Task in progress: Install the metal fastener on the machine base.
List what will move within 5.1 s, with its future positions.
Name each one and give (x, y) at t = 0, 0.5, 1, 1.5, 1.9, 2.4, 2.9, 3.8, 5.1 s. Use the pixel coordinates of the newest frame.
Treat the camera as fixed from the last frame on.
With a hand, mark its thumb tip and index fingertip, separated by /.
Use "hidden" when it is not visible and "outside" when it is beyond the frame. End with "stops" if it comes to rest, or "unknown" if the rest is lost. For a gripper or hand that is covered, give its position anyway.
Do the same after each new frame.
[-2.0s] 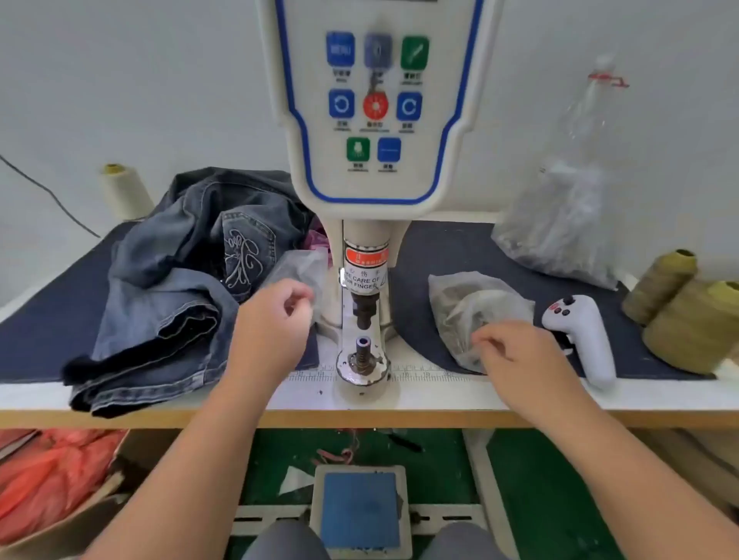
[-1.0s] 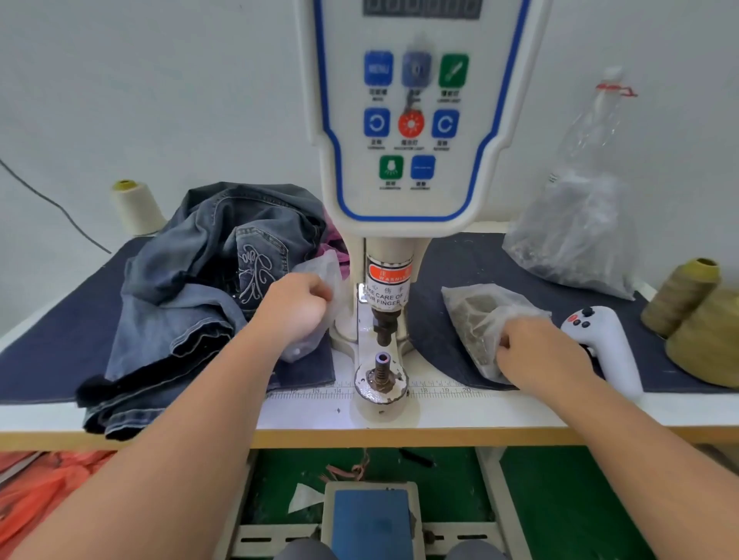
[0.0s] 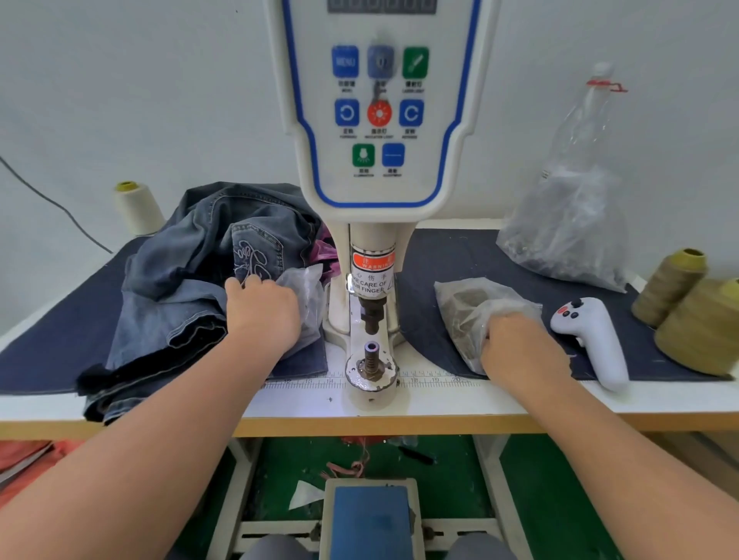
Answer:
small metal fastener stud: hidden hidden hidden hidden hidden (363, 323) (372, 340) (371, 347) (371, 347)
small clear plastic bag: (303, 306) (301, 303) (302, 304) (283, 296) stops
left hand: (282, 305)/(277, 300) (277, 315)/(274, 324) (284, 295)/(280, 302) (309, 302)/(320, 311) (318, 320)/(322, 317) (361, 323)/(369, 329) (370, 337)/(374, 349) (317, 308)/(332, 312) (330, 320)/(328, 337)
right hand: (500, 344)/(496, 354) (497, 329)/(495, 336) (495, 332)/(495, 340) (498, 324)/(501, 341) (497, 326)/(500, 344) (499, 327)/(500, 341) (497, 327)/(498, 342) (470, 330)/(461, 342) (373, 339)/(373, 345)

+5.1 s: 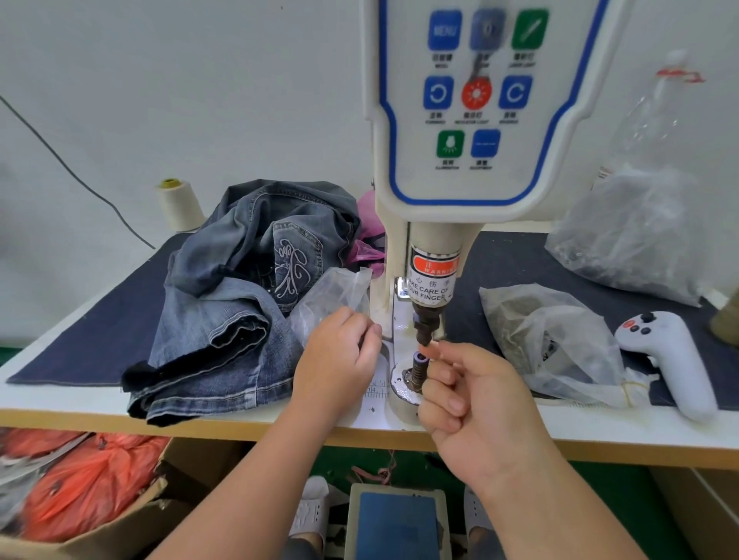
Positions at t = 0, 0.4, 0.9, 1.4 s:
blue jeans: (242, 294) (242, 294) (242, 294) (254, 285)
left hand: (373, 324)/(369, 343) (374, 323)/(370, 342) (377, 327)/(377, 333) (298, 252)/(262, 217)
right hand: (424, 348)/(425, 356) (429, 356)/(424, 344) (434, 385)/(412, 342) (437, 439)/(406, 412)

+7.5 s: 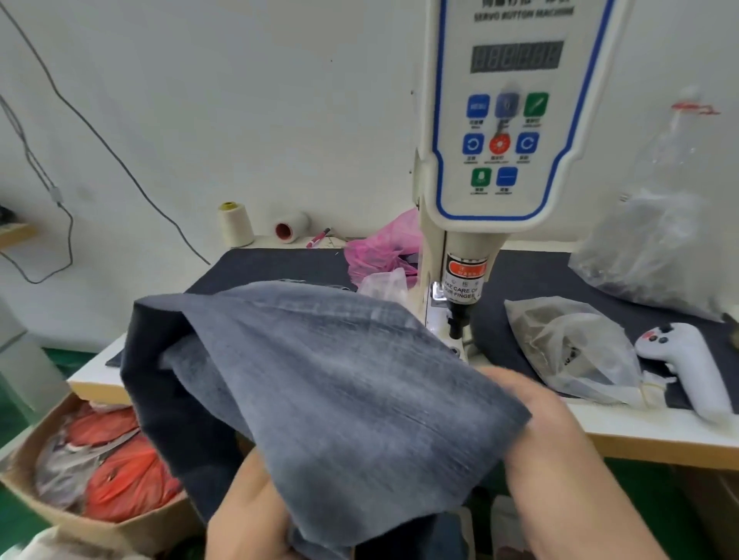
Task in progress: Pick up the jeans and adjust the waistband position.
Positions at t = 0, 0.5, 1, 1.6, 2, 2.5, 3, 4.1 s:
blue jeans: hidden hidden hidden (399, 423) (384, 413) (384, 430) (375, 406) (284, 282)

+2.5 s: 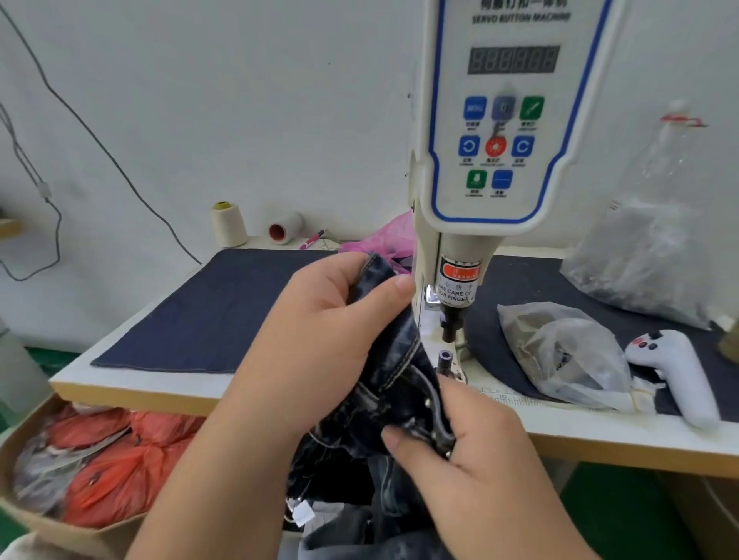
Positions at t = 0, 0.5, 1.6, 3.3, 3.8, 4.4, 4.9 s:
blue jeans: (375, 433) (366, 408) (275, 280) (273, 294) (273, 294) (271, 292) (258, 303)
black fabric scrap: hidden hidden hidden hidden hidden (412, 254) (360, 276)
left hand: (413, 278)/(410, 296) (385, 476)/(337, 362) (272, 227)/(266, 183) unknown
right hand: (377, 424)/(384, 394) (381, 355)/(371, 320) (239, 335)/(255, 320) (531, 357)/(529, 368) (524, 364)/(523, 374) (528, 366)/(527, 377) (530, 364)/(529, 378)

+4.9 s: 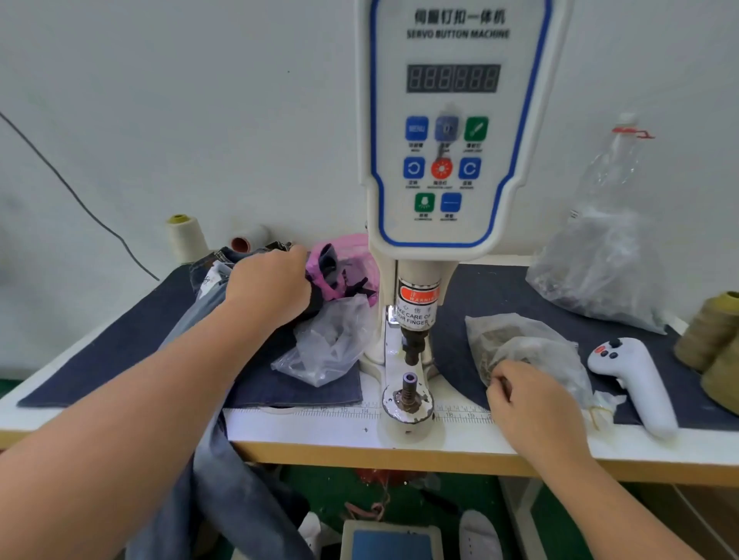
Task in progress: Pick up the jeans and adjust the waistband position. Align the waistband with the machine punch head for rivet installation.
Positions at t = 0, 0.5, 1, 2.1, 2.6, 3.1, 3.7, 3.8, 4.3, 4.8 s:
blue jeans: (208, 329) (226, 358) (190, 360) (204, 382) (206, 397) (229, 440) (244, 438) (257, 429) (315, 443) (241, 415)
dark navy denim piece: (294, 389) (294, 389) (294, 389) (362, 501) (378, 510) outside outside (411, 557) (488, 515) (533, 553)
black fabric scrap: (306, 306) (262, 381) stops
left hand: (293, 270)/(292, 266) (261, 246)/(258, 253) (306, 311)/(310, 311) (243, 501)/(195, 551) (283, 474)/(292, 484) (221, 360)/(212, 381) (345, 479)/(315, 469) (331, 426)/(297, 445) (342, 391)/(314, 393) (447, 542)/(436, 528)
right hand: (497, 379)/(496, 394) (497, 376)/(495, 391) (469, 394)/(457, 394) (380, 480)/(349, 475) (371, 464)/(386, 494) outside/(282, 546) (312, 492)/(299, 456) (346, 461)/(362, 414) (416, 531)/(415, 486) outside/(450, 451)

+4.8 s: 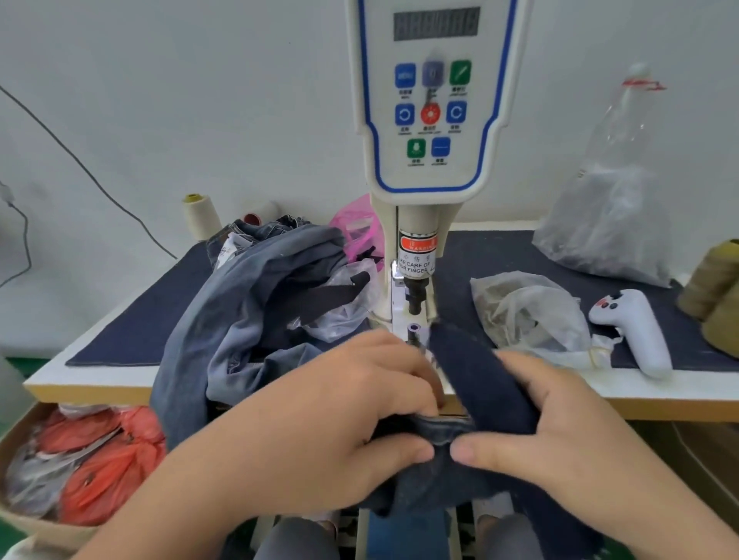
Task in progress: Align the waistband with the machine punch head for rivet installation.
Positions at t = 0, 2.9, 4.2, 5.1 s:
blue jeans: (260, 341) (246, 367) (233, 348) (242, 350)
dark navy denim piece: (497, 410) (435, 488) (376, 458) (407, 420)
left hand: (440, 440)/(431, 431) (436, 479)/(454, 432) (364, 392)/(367, 388) (375, 349)/(378, 369)
right hand: (445, 459)/(443, 371) (426, 365)/(437, 341) (436, 439)/(432, 467) (467, 405)/(460, 416)

